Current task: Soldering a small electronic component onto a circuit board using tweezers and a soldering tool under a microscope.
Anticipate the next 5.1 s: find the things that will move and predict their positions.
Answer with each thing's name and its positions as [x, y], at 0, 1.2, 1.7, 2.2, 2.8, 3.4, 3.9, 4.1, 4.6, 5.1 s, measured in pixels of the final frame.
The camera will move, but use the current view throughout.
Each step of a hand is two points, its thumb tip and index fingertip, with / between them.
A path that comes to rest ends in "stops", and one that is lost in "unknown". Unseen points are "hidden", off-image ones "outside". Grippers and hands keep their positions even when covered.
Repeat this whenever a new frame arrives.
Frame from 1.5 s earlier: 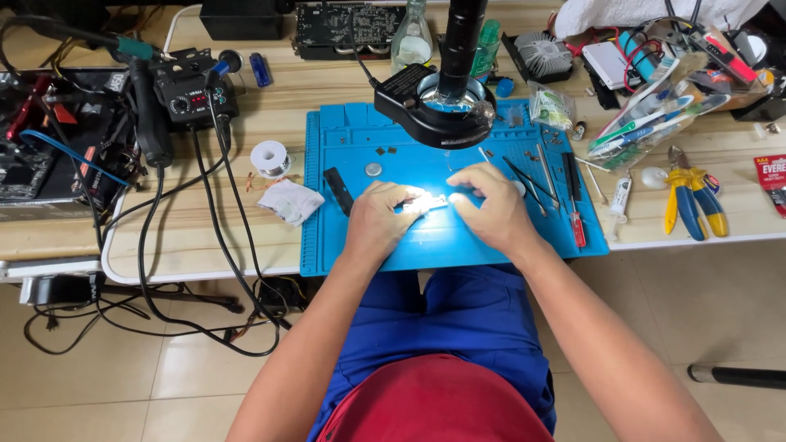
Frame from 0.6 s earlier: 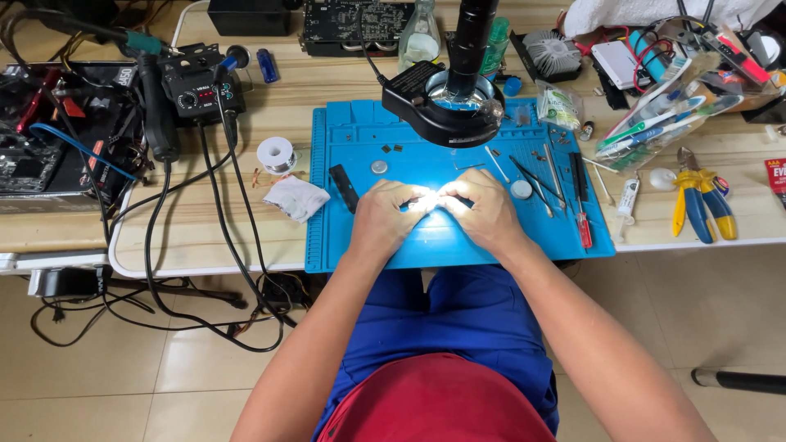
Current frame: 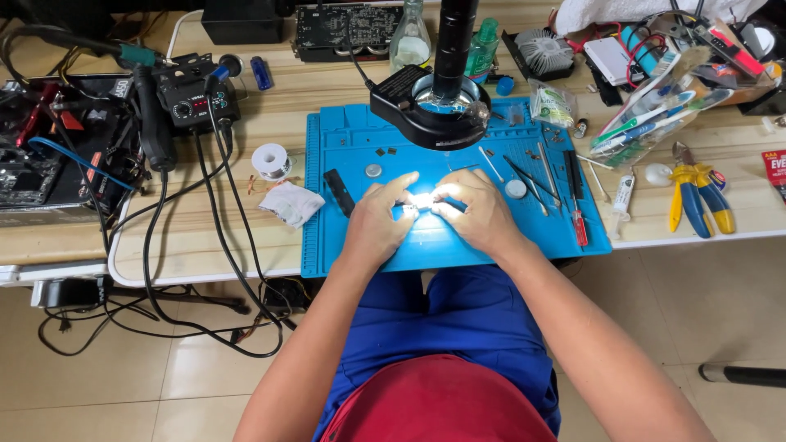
small white circuit board: [422, 201] [433, 208] [433, 189] [431, 197] [426, 202] stops
black tweezers: [528, 180] [528, 180] [528, 180] [539, 169] [487, 183] [469, 194] stops
left hand: [412, 213]/[416, 178] [422, 220]/[437, 201] [423, 196]/[435, 184] [421, 206]/[432, 188] [423, 213]/[423, 198] [430, 205]/[431, 190] [432, 197]/[435, 180] [434, 196]/[436, 177] [435, 194]/[437, 175] [431, 199]/[433, 185]
right hand: [436, 208]/[436, 200] [442, 197]/[449, 186] [556, 184]/[563, 177] [544, 192]/[553, 186] [455, 191]/[463, 177] [437, 193]/[445, 185] [437, 181]/[443, 169] [438, 179]/[443, 168] [440, 179]/[445, 164] [439, 187]/[446, 174]

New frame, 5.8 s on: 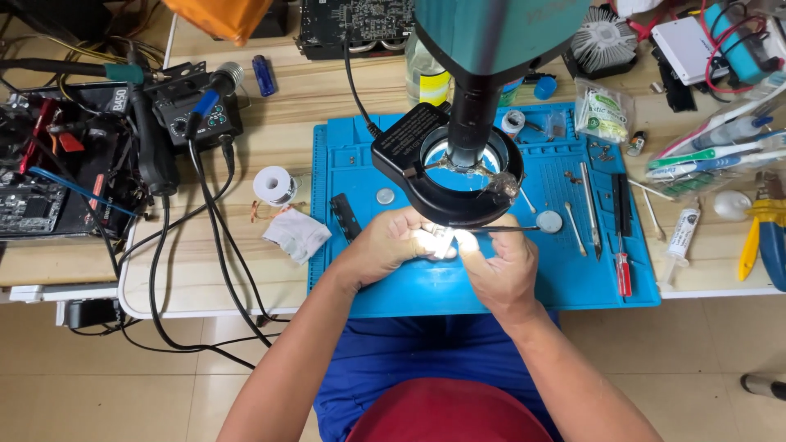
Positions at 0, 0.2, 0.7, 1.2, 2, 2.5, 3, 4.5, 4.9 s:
black tweezers: [494, 228] [493, 230] [491, 230] [489, 230] [488, 231] [491, 231] [498, 242] [496, 243] [547, 216]
left hand: [441, 252]/[447, 233] [438, 251]/[447, 228] [438, 249]/[449, 226] [441, 250]/[445, 232] [438, 249]/[442, 231] [442, 252]/[444, 232] [441, 247]/[440, 226] [439, 251]/[442, 228] [431, 251]/[427, 247]
right hand: [464, 233]/[472, 217] [461, 232]/[472, 217] [458, 234]/[470, 221] [460, 235]/[471, 223] [460, 235]/[471, 224] [459, 234]/[469, 223] [467, 239]/[475, 232] [468, 237]/[473, 231] [535, 241]/[544, 207]

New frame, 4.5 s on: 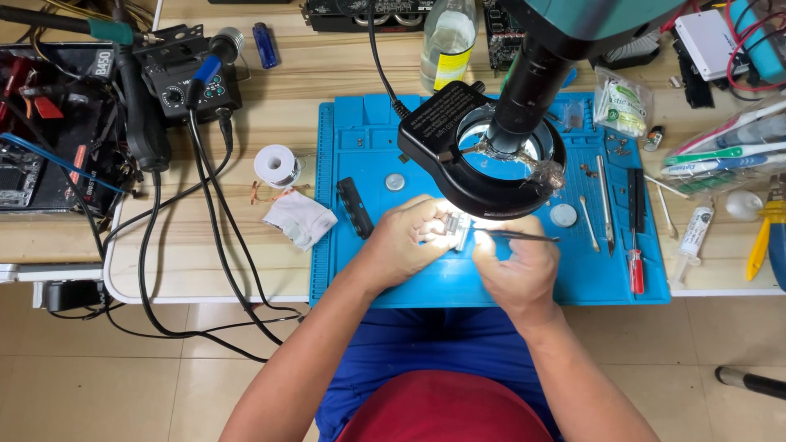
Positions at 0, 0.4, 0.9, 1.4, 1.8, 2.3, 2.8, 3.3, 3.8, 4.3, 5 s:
black tweezers: [517, 236] [569, 208] [583, 210] [586, 204] stops
left hand: [451, 241]/[456, 217] [445, 242]/[441, 237] [438, 224]/[444, 226] [438, 233]/[445, 228] [454, 246]/[459, 214] [458, 232]/[455, 228] [455, 232]/[451, 228] [455, 229]/[449, 228] [456, 231]/[450, 228] [449, 249]/[438, 232] [447, 246]/[442, 240]
right hand: [484, 229]/[490, 222] [553, 235]/[564, 200] [583, 228]/[594, 208] [473, 229]/[472, 217] [472, 224]/[473, 227] [470, 219]/[472, 222] [469, 223]/[469, 224] [469, 223]/[469, 224] [468, 223]/[470, 224] [473, 226]/[474, 231] [472, 241]/[468, 230]

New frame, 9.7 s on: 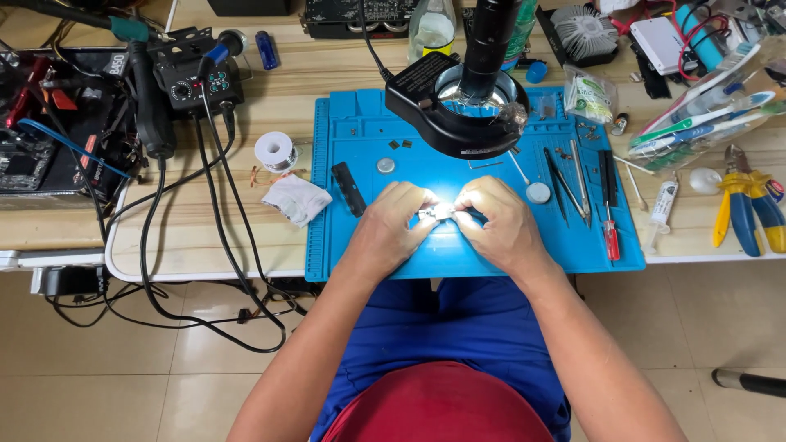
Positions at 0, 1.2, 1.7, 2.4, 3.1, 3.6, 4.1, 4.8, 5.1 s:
short thin piece of wire: [486, 165] [486, 165] [486, 165] [482, 217] [477, 276] [483, 280] [498, 223] [464, 188] [454, 186]
left hand: [435, 219]/[434, 205] [429, 215]/[427, 218] [431, 211]/[428, 205] [419, 218]/[429, 192] [469, 295]/[473, 294] [482, 291]/[470, 299] [444, 246]/[443, 219] [438, 220]/[452, 183] [431, 221]/[446, 191]
right hand: [457, 208]/[458, 208] [458, 206]/[460, 210] [456, 207]/[459, 205] [478, 162]/[486, 169] [481, 279]/[482, 285] [491, 283]/[485, 280] [499, 223]/[495, 226] [469, 181]/[469, 191] [460, 184]/[468, 194]

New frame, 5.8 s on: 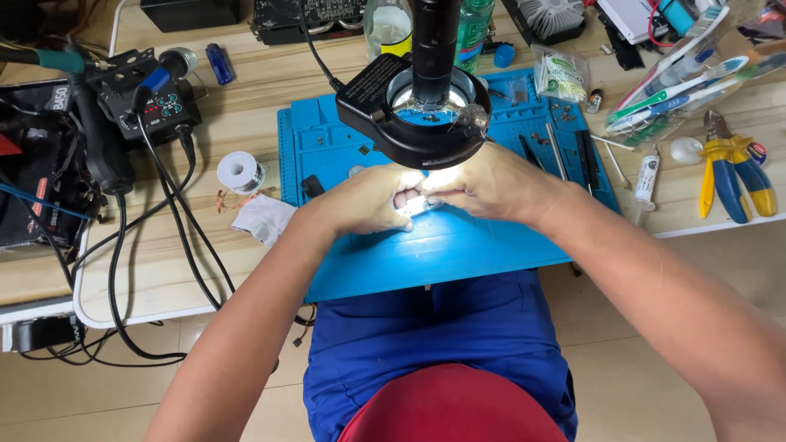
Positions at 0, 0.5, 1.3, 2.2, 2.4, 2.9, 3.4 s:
right hand: [417, 195]/[420, 188] [430, 188]/[431, 184] [438, 187]/[459, 198] [448, 182]/[474, 202] [446, 181]/[472, 202] [450, 182]/[470, 203] [440, 194]/[452, 202]

